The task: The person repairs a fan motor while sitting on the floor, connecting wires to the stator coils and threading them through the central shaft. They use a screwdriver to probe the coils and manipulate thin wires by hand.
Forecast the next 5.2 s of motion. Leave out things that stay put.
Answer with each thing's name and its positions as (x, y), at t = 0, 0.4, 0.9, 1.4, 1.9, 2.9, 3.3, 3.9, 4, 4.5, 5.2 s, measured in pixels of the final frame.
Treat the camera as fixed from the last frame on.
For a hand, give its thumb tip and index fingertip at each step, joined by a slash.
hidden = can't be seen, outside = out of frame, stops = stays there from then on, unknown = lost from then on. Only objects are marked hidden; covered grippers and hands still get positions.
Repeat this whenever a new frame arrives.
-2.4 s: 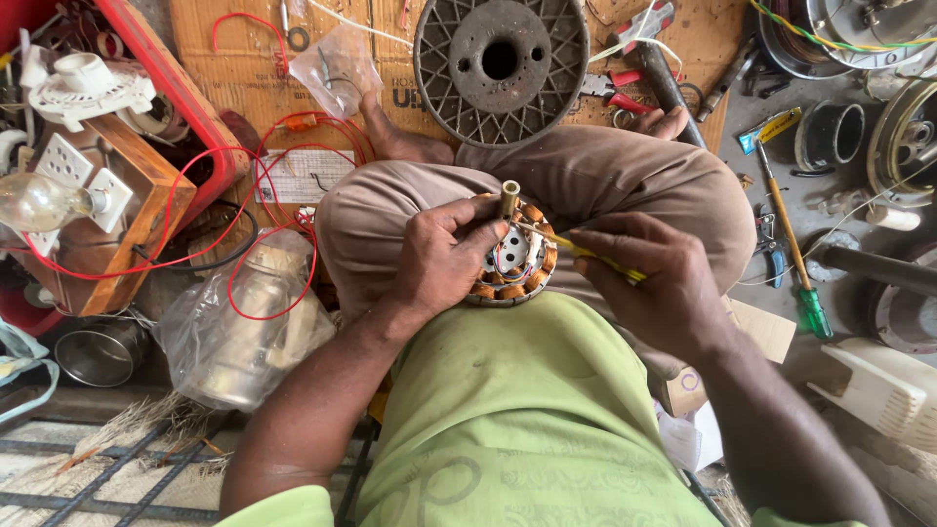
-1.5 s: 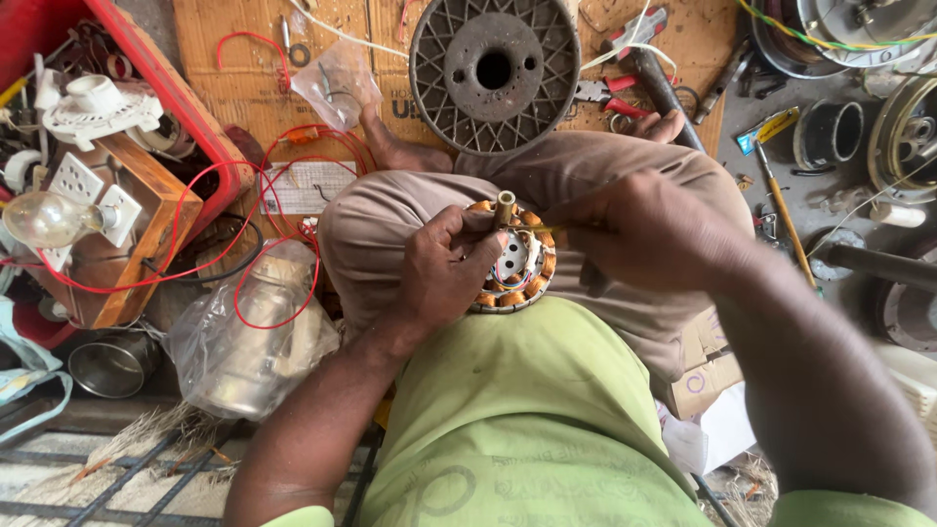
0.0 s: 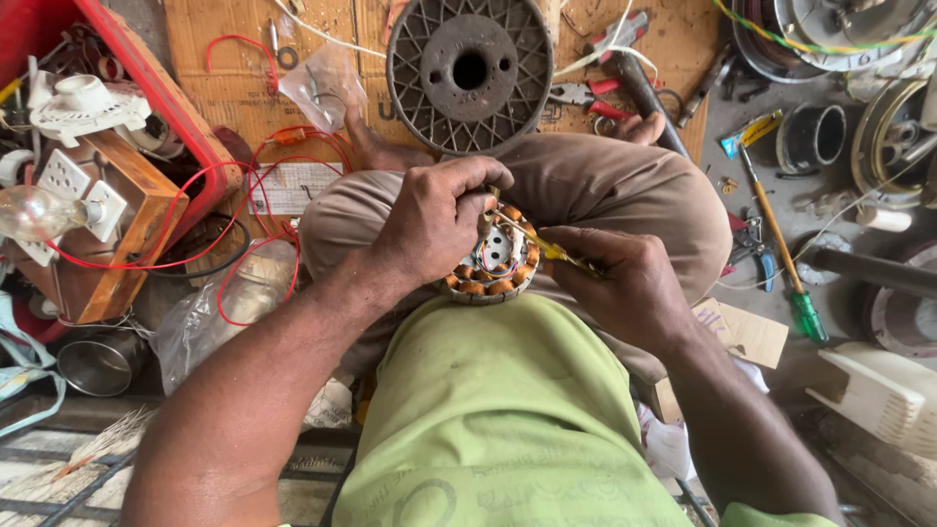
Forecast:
fan motor stator with copper coils and shaft: (492, 255) (482, 256) (470, 255) (463, 255) (470, 258) (452, 261) (440, 264) (447, 259) (449, 257) (468, 251) (495, 248)
small yellow screwdriver: (556, 252) (513, 248) (450, 241) (422, 252) (465, 270) (390, 242) (380, 246) (437, 205) (447, 201) (477, 176) (533, 167)
left hand: (489, 197)/(504, 179) (483, 197)/(498, 178) (475, 195)/(493, 174) (474, 192)/(489, 171) (475, 192)/(494, 173) (461, 201)/(478, 183) (466, 202)/(468, 183) (462, 205)/(461, 185) (463, 202)/(463, 185) (467, 209)/(461, 196) (476, 212)/(467, 205)
right hand: (554, 268)/(544, 236) (532, 260)/(520, 240) (514, 254)/(500, 240) (500, 262)/(492, 243) (516, 269)/(517, 245) (481, 257)/(484, 252) (464, 268)/(478, 255) (509, 235)/(507, 223) (517, 234)/(512, 219) (537, 225)/(515, 205) (526, 190)/(521, 160)

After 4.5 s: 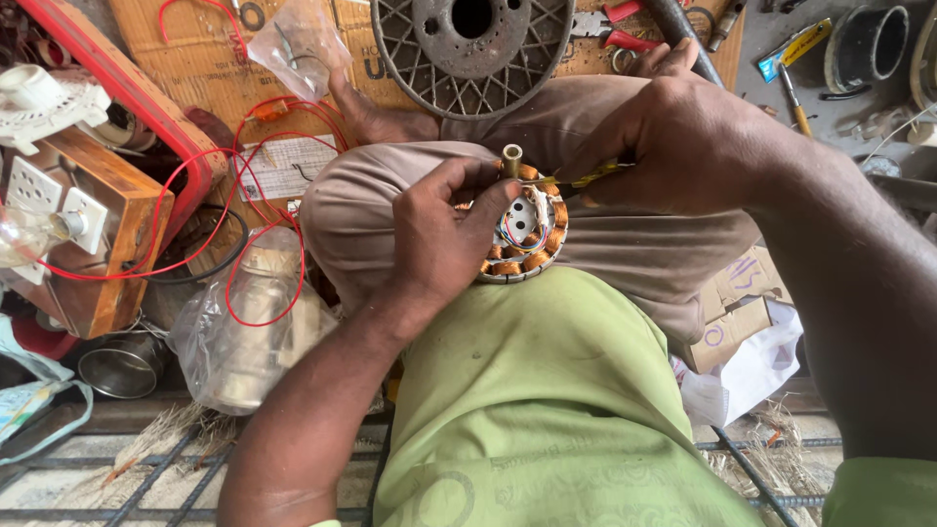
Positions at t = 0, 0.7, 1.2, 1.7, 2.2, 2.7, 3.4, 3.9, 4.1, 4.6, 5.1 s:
fan motor stator with copper coils and shaft: (517, 230) (542, 221) (447, 269) (445, 268) (481, 258) (506, 230) (513, 213) (509, 198) stops
small yellow screwdriver: (589, 176) (600, 134) (401, 202) (401, 194) (491, 174) (575, 217) (583, 186) stops
left hand: (513, 184)/(502, 168) (519, 183)/(507, 176) (406, 236)/(416, 224) (406, 217)/(415, 224) (453, 213)/(466, 203) (488, 184)/(489, 208) (510, 163)/(516, 184) (521, 168)/(521, 178) (518, 172)/(521, 181) (527, 171)/(525, 180) (534, 160)/(523, 158)
right hand: (596, 194)/(569, 174) (578, 154)/(568, 119) (395, 232)/(403, 195) (385, 228)/(407, 209) (475, 194)/(485, 210) (568, 231)/(571, 199) (520, 228)/(525, 212) (511, 216)/(515, 198) (522, 199)/(522, 191) (499, 206)/(511, 198) (505, 191)/(513, 178)

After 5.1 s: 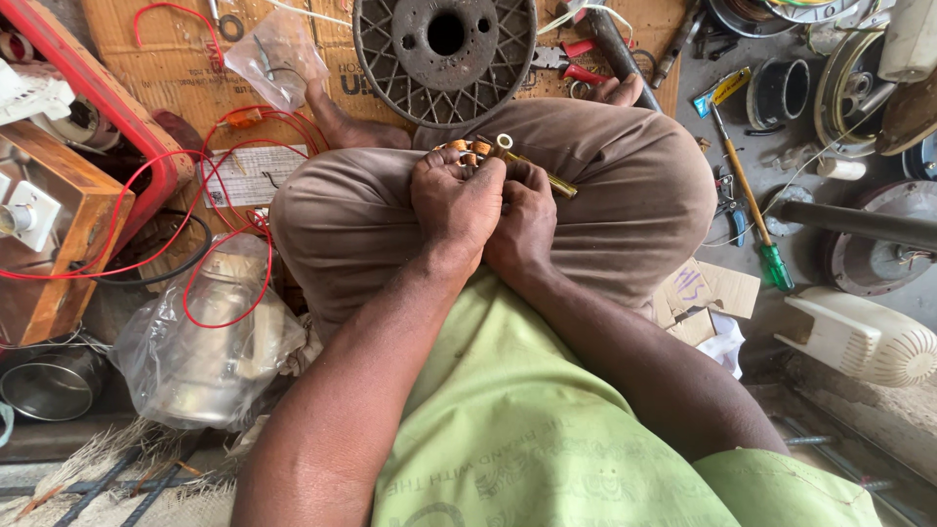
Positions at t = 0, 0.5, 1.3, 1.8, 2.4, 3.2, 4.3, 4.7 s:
left hand: (500, 153)/(490, 150) (499, 155)/(481, 144) (497, 161)/(494, 163) (503, 171)/(500, 164) (487, 167)/(490, 145) (476, 176)/(474, 152) (497, 159)/(493, 163) (495, 159)/(488, 166)
right hand: (472, 182)/(480, 171) (474, 190)/(482, 181) (475, 183)/(485, 176) (478, 182)/(484, 170) (476, 197)/(484, 184) (476, 197)/(487, 184) (485, 199)/(492, 192) (483, 190)/(484, 184)

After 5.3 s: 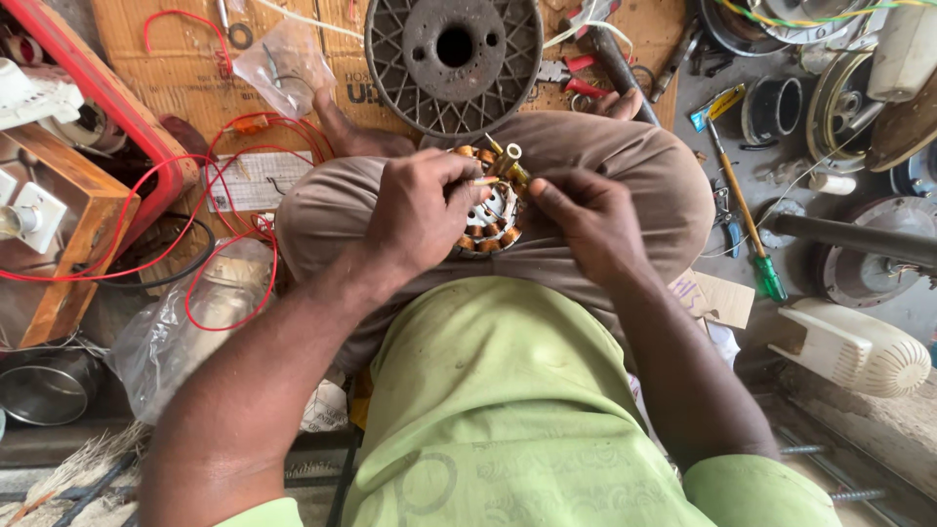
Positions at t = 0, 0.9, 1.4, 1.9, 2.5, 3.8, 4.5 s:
fan motor stator with copper coils and shaft: (485, 208) (468, 196) (468, 194) (469, 202) (467, 199) (484, 223) (481, 219)
left hand: (484, 192)/(479, 178) (500, 181)/(498, 184) (506, 196)/(498, 196) (501, 193)/(496, 188) (473, 204)/(473, 208) (514, 189)/(514, 188) (515, 192)/(519, 195)
right hand: (538, 185)/(528, 188) (524, 190)/(511, 198) (503, 223)/(489, 228) (504, 226)/(515, 220) (496, 194)/(485, 193) (582, 173)/(571, 180) (536, 194)/(531, 200)

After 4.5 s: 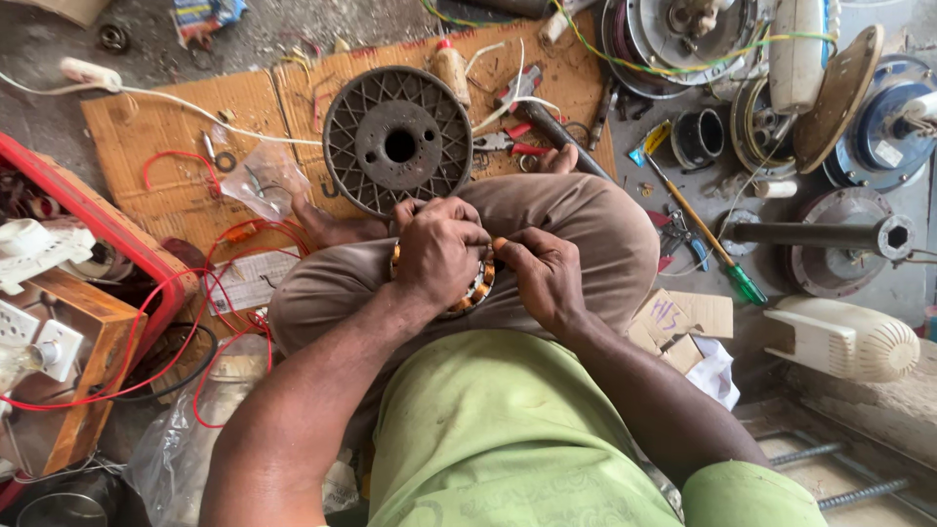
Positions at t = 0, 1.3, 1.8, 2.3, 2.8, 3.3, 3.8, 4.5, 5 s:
left hand: (483, 244)/(487, 246) (484, 241)/(490, 239) (408, 229)/(410, 217) (426, 231)/(444, 204) (432, 237)/(449, 210) (476, 244)/(477, 224) (462, 250)/(477, 229) (463, 252)/(469, 240) (463, 251)/(468, 236)
right hand: (502, 243)/(500, 249) (521, 217)/(526, 239) (488, 241)/(487, 227) (468, 258)/(467, 240) (464, 253)/(464, 238) (483, 270)/(485, 260) (481, 244)/(486, 236) (496, 224)/(501, 238) (479, 236)/(487, 243)

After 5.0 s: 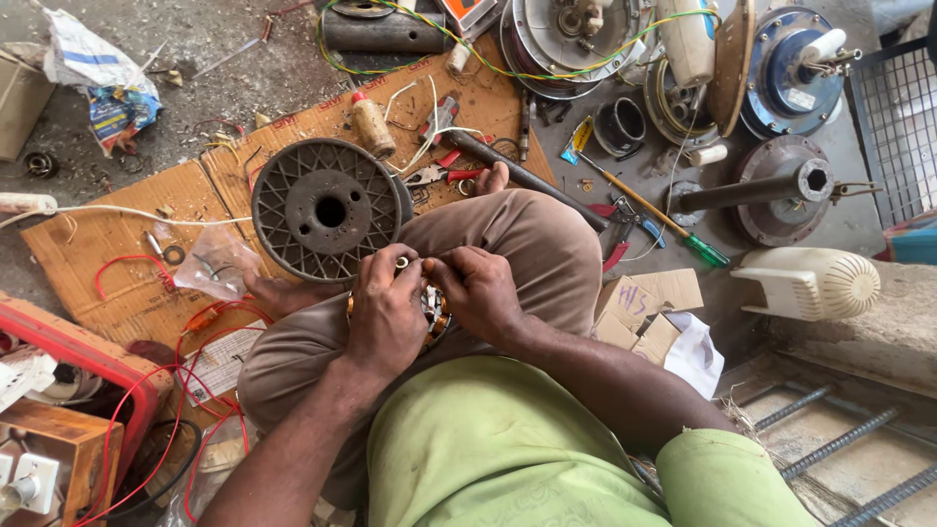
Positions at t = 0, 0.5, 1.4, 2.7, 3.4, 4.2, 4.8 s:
fan motor stator with copper coils and shaft: (417, 309) (422, 312) (418, 314) (403, 325) (403, 322) (408, 326) (407, 318)
left hand: (418, 282)/(420, 267) (431, 273)/(425, 263) (424, 273)/(423, 249) (403, 276)/(413, 266) (408, 280)/(411, 270) (417, 276)/(419, 266) (396, 288)/(396, 272)
right hand: (429, 264)/(440, 268) (490, 238)/(490, 264) (435, 261)/(448, 258) (418, 274)/(433, 271) (437, 254)/(429, 271) (427, 266)/(440, 274) (405, 210)/(417, 198)

